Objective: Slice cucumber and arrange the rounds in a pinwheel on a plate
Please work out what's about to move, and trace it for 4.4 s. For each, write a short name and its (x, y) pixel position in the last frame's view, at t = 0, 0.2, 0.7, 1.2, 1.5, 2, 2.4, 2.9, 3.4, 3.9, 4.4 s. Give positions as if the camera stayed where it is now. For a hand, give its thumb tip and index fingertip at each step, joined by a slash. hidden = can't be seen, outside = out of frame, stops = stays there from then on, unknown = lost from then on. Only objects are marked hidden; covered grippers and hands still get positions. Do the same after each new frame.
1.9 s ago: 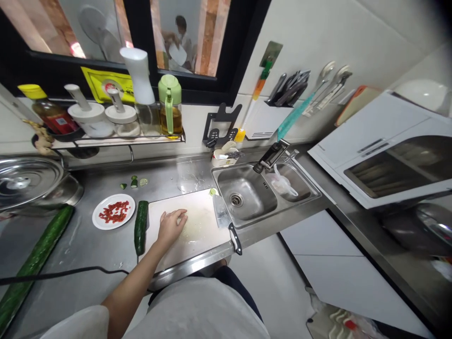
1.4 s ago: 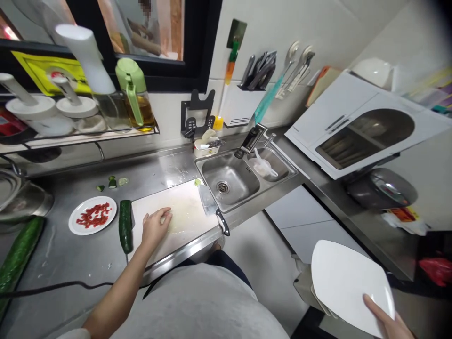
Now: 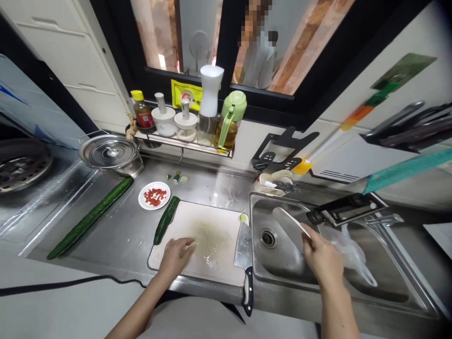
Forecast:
white square plate: (291, 224) (276, 217) (226, 192) (220, 192) stops
cucumber half: (166, 219) (166, 219) (166, 219) (166, 219) (166, 219) (166, 219) (166, 219) (166, 219) (166, 218) (171, 226) (184, 236)
left hand: (192, 246)/(194, 242) (193, 245)/(195, 241) (190, 246)/(191, 241) (187, 246)/(189, 240) (186, 247)/(188, 243) (185, 249)/(186, 244) (182, 250)/(184, 245) (178, 232)/(178, 224) (173, 217)/(167, 204) (176, 220)/(180, 214) (183, 244)/(189, 228)
right hand: (302, 236)/(300, 225) (287, 221)/(291, 216) (235, 195)/(238, 191) (228, 195)/(230, 191) (227, 195)/(231, 192) (227, 196)/(234, 197) (226, 198)/(235, 200) (245, 213)/(248, 217) (245, 268)/(252, 266) (245, 270)/(251, 265) (246, 276)/(247, 269)

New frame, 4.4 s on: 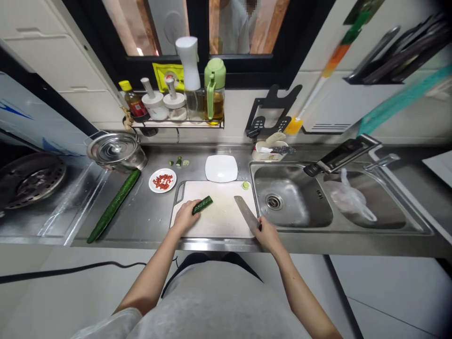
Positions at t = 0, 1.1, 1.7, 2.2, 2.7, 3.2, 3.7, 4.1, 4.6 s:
black-handled cleaver: (249, 216) (224, 206) (215, 207) (215, 203) (215, 201) (215, 202) (215, 204) (215, 206) (216, 211)
cucumber half: (197, 208) (196, 218) stops
left hand: (197, 213)/(200, 200) (199, 219)/(203, 209) stops
right hand: (257, 228)/(257, 223) (230, 219)/(230, 221) (225, 227)/(219, 226) (224, 224)/(218, 225) stops

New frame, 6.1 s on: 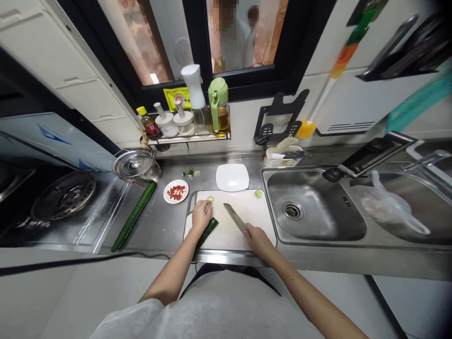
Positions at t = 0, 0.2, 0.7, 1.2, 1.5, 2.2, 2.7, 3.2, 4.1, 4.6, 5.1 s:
black-handled cleaver: (237, 219) (228, 220) (223, 225) (222, 223) (224, 226) (222, 225) (222, 224) (225, 224) (242, 223) (242, 223) (248, 225)
cucumber slice: hidden hidden hidden hidden hidden hidden hidden hidden (224, 216) (223, 216) (215, 200)
left hand: (209, 206)/(211, 203) (211, 223)/(214, 219) (211, 225)/(215, 219) (211, 225)/(215, 219) (211, 225)/(215, 219) (211, 225)/(215, 219) (211, 225)/(215, 219) (210, 224)/(214, 219) (225, 217)/(221, 216) (224, 216)/(222, 207) (213, 200)/(214, 194)
right hand: (246, 230)/(245, 229) (239, 232)/(236, 230) (239, 239)/(232, 233) (239, 239)/(232, 235) (239, 240)/(232, 236) (237, 239)/(231, 236) (235, 238)/(229, 236) (242, 237)/(234, 232) (254, 229)/(243, 220) (254, 229)/(245, 220) (266, 234)/(256, 224)

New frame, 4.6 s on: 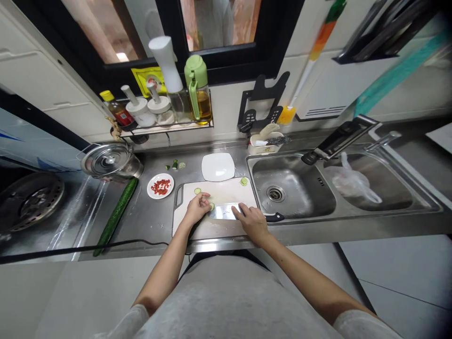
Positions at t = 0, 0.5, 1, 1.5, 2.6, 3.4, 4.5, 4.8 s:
black-handled cleaver: (230, 211) (236, 212) (241, 207) (221, 212) (215, 216) (213, 216) (214, 217) (219, 208)
cucumber slice: (211, 206) (203, 191) stops
left hand: (212, 206)/(209, 197) (201, 191)/(201, 185) (193, 187)/(193, 184) (200, 215)/(202, 211) (201, 215)/(204, 211) (200, 216)/(203, 210) (200, 215)/(203, 211) (196, 212)/(198, 206)
right hand: (242, 215)/(233, 208) (253, 218)/(244, 210) (251, 216)/(247, 211) (230, 222)/(229, 221) (229, 227)/(222, 224) (226, 227)/(221, 225) (227, 226)/(222, 223) (236, 216)/(227, 210)

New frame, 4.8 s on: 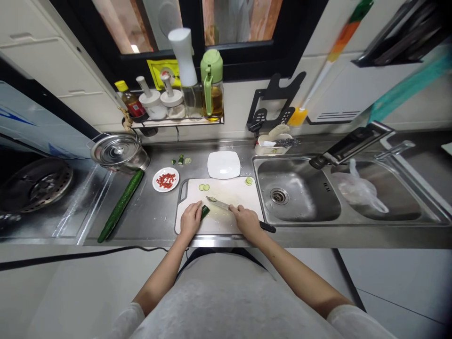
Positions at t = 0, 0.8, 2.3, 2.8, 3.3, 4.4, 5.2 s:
black-handled cleaver: (223, 205) (231, 209) (215, 210) stops
cucumber slice: (213, 199) (211, 200) (209, 187) stops
left hand: (200, 208)/(202, 202) (210, 197)/(210, 196) (203, 211)/(206, 207) stops
right hand: (240, 215)/(231, 208) (248, 216)/(239, 208) (225, 220)/(224, 221) (229, 224)/(224, 223) (231, 226)/(226, 226) (229, 225)/(223, 224) (228, 224)/(223, 222)

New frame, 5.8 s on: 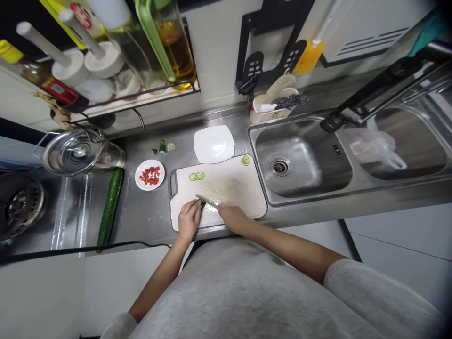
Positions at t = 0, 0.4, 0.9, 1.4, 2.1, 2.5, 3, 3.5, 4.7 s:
black-handled cleaver: (211, 203) (215, 199) (227, 200) (232, 206) (237, 204) (242, 195) (218, 205) (212, 206) (209, 205)
cucumber slice: hidden hidden (210, 197) (213, 195) (202, 175) stops
left hand: (199, 207)/(202, 202) (199, 207)/(201, 202) (206, 202)/(201, 193) (214, 197)/(210, 194) (199, 177)/(201, 173) (193, 186)/(194, 183) (198, 207)/(201, 201) stops
right hand: (226, 214)/(220, 213) (233, 209)/(225, 204) (244, 204)/(234, 194) (247, 209)/(239, 201) (255, 212)/(247, 204) (250, 208)/(248, 207) (230, 218)/(227, 213) (230, 221)/(223, 216) (226, 219)/(220, 216)

